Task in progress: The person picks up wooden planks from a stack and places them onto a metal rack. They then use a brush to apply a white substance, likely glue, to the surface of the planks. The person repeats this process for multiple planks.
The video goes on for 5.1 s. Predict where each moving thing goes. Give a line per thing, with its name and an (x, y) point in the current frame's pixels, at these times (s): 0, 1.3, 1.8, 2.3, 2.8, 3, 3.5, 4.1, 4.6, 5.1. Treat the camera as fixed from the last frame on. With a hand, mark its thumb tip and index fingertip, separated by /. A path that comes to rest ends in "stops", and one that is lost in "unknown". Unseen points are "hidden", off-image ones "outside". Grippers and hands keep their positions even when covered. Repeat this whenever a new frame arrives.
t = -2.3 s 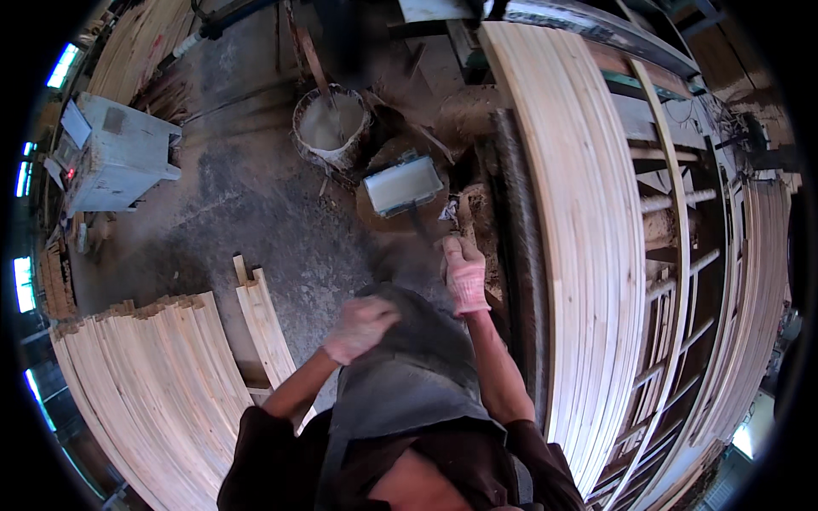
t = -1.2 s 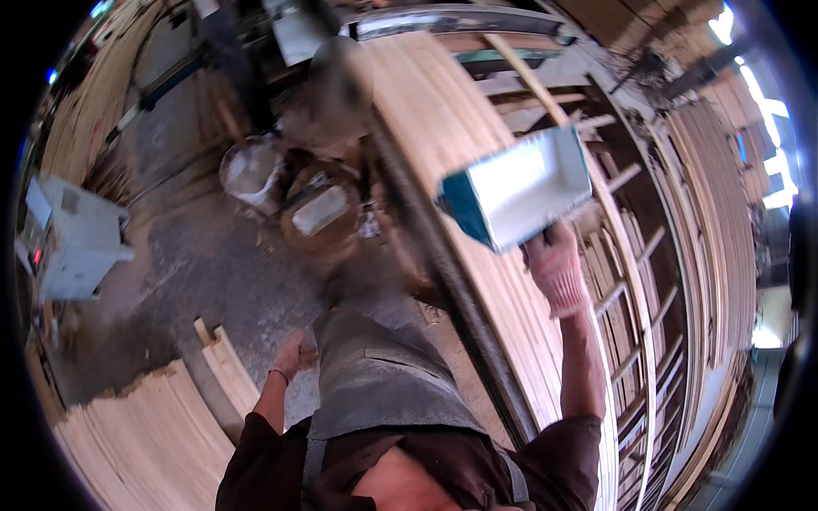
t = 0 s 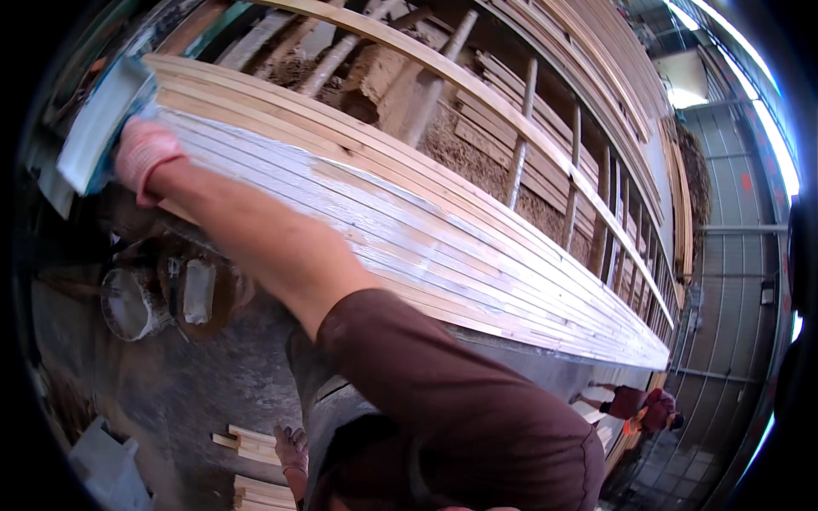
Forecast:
teal glue roller applicator with hopper: (107, 125) (511, 219) (153, 37) (225, 70) (128, 75) (136, 80) (123, 87) (129, 105) (173, 109) (125, 68)
left hand: (267, 422)/(281, 421) (287, 363)/(290, 367) (150, 250)/(170, 242) (147, 152)/(168, 133) (167, 141)/(189, 122) (163, 146)/(183, 126) (162, 145)/(181, 124) (129, 151)/(144, 125) (109, 179)/(137, 137) (105, 173)/(139, 139)
right hand: (141, 157)/(150, 141) (525, 255)/(519, 246) (173, 54)/(179, 52) (267, 85)/(253, 79) (156, 78)/(158, 73) (175, 89)/(174, 83) (161, 90)/(159, 82) (166, 109)/(165, 107) (215, 120)/(214, 114) (158, 89)/(164, 90)

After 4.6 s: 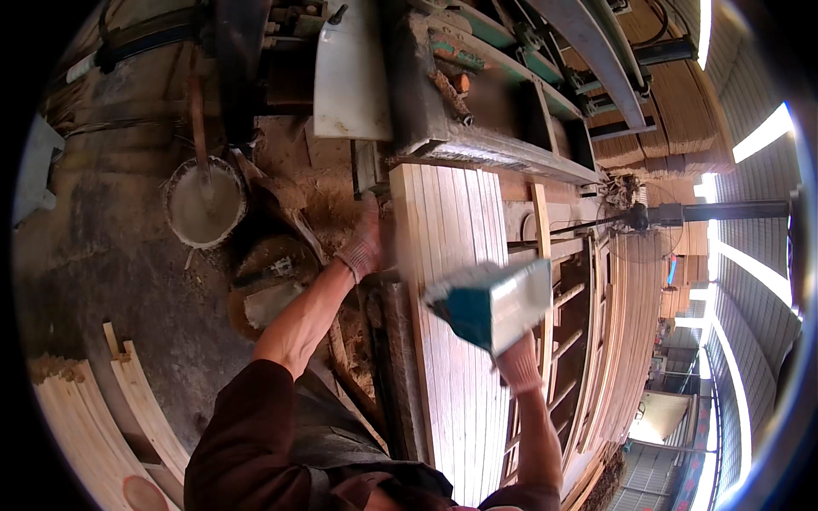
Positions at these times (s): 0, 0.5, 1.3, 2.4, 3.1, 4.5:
teal glue roller applicator with hopper: (495, 304) (496, 180) (483, 286) (468, 391) (479, 198) (504, 451)
left hand: (371, 192)/(418, 209) (380, 188)/(414, 206) (380, 184)/(424, 201) (295, 229)/(326, 239) (255, 383)/(247, 370) (411, 509)/outside
right hand: (487, 329)/(485, 317) (473, 221)/(470, 223) (478, 316)/(471, 304) (461, 418)/(460, 400) (465, 244)/(464, 235) (501, 470)/(501, 467)

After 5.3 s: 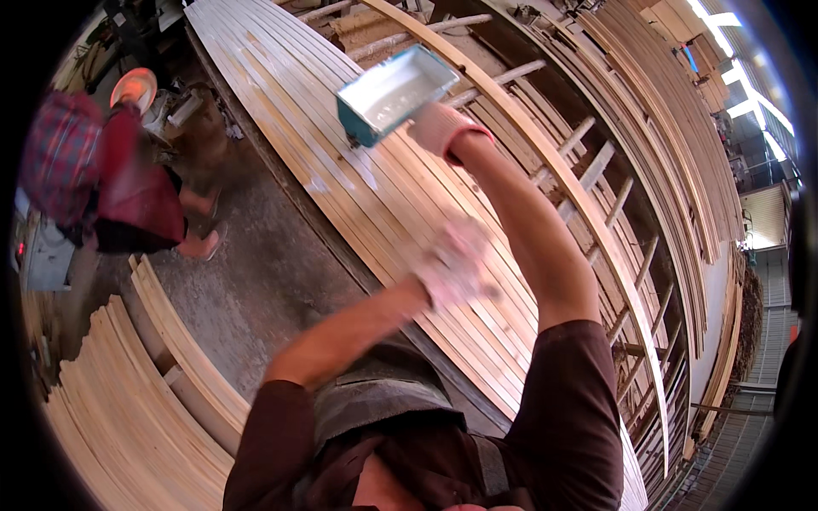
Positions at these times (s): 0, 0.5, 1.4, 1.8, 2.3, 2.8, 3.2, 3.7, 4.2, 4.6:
teal glue roller applicator with hopper: (395, 96) (554, 275) (627, 411) (635, 446) (639, 459) (643, 474) (649, 478) (649, 487) (648, 492) (648, 495)
left hand: (495, 290)/(471, 231) (567, 431)/(575, 385) (607, 484)/(616, 460) (621, 501)/(632, 482) (624, 500)/(632, 484) (631, 506)/(639, 492) (633, 510)/(640, 497) (636, 510)/(642, 500) outside outside
right hand: (412, 131)/(421, 131) (561, 308)/(567, 294) (623, 424)/(623, 415) (634, 454)/(634, 449) (639, 465)/(641, 461) (643, 476)/(642, 474) (647, 483)/(646, 481) (645, 490)/(646, 487) (647, 497)/(647, 494) (646, 498)/(647, 495)

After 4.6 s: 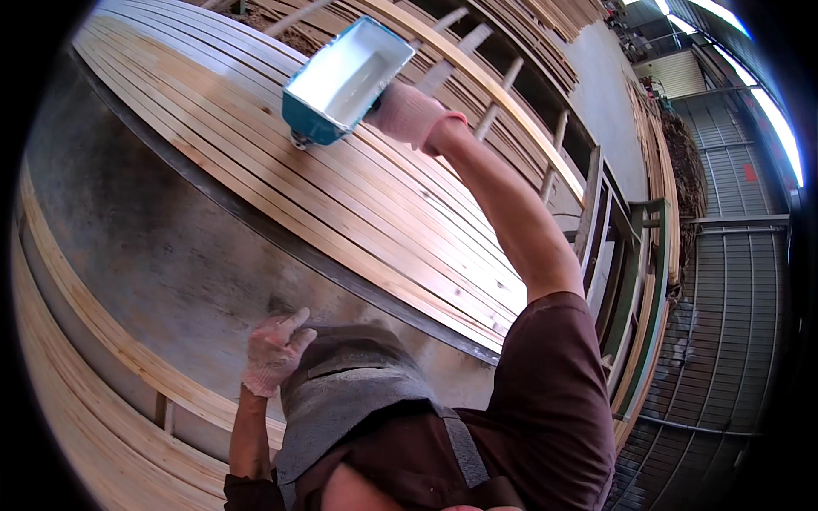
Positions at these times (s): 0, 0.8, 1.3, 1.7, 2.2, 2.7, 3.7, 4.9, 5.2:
teal glue roller applicator with hopper: (345, 82) (572, 311) (492, 199) (584, 299) (568, 291) (563, 330) (529, 329) (556, 324) (548, 302)
left hand: (312, 333)/(306, 315) (416, 312)/(389, 289) (427, 320)/(406, 293) (466, 340)/(453, 306) (471, 339)/(461, 300) (466, 341)/(452, 301) (354, 406)/(358, 415) (377, 428)/(376, 432) (347, 424)/(351, 423)
right hand: (373, 117)/(386, 115) (578, 332)/(574, 322) (526, 238)/(523, 231) (590, 313)/(584, 301) (570, 315)/(567, 303) (567, 350)/(561, 337) (549, 334)/(535, 330) (560, 344)/(557, 332) (549, 327)/(543, 316)

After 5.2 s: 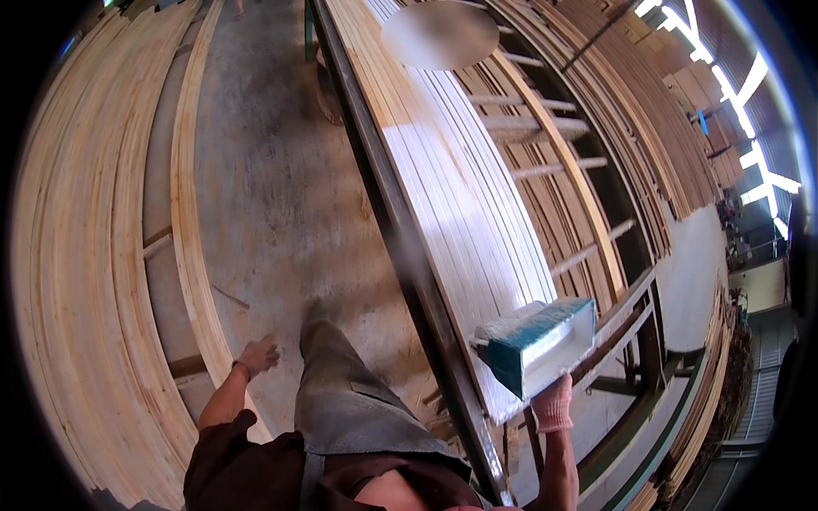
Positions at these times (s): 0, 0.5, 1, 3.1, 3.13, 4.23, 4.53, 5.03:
teal glue roller applicator with hopper: (539, 346) (468, 152) (374, 1) (402, 16) (395, 13) outside outside outside
left hand: (272, 342)/(276, 352) (239, 261)/(241, 272) (240, 149)/(245, 165) (247, 67)/(247, 74) (243, 66)/(244, 72) (230, 29)/(231, 34) (233, 2)/(234, 6) outside/(247, 5)
right hand: (528, 375)/(528, 364) (471, 179)/(471, 171) (373, 13)/(378, 14) (391, 21)/(393, 24) (387, 16)/(389, 19) outside outside outside

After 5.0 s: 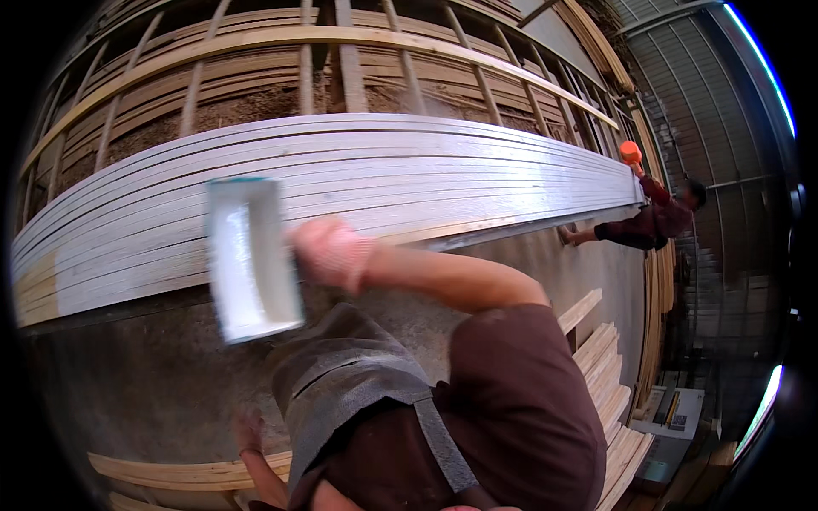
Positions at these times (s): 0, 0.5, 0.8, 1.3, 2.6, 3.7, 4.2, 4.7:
teal glue roller applicator with hopper: (253, 259) (555, 210) (505, 154) (148, 184) (49, 235) hidden hidden (141, 259)
left hand: (238, 407)/(251, 403) (266, 359)/(275, 363) (253, 373)/(264, 376) (198, 437)/(211, 432) unknown
right hand: (310, 262)/(306, 247) (568, 231)/(567, 227) (513, 184)/(514, 168) (169, 203)/(167, 195) (52, 250)/(53, 241) unknown

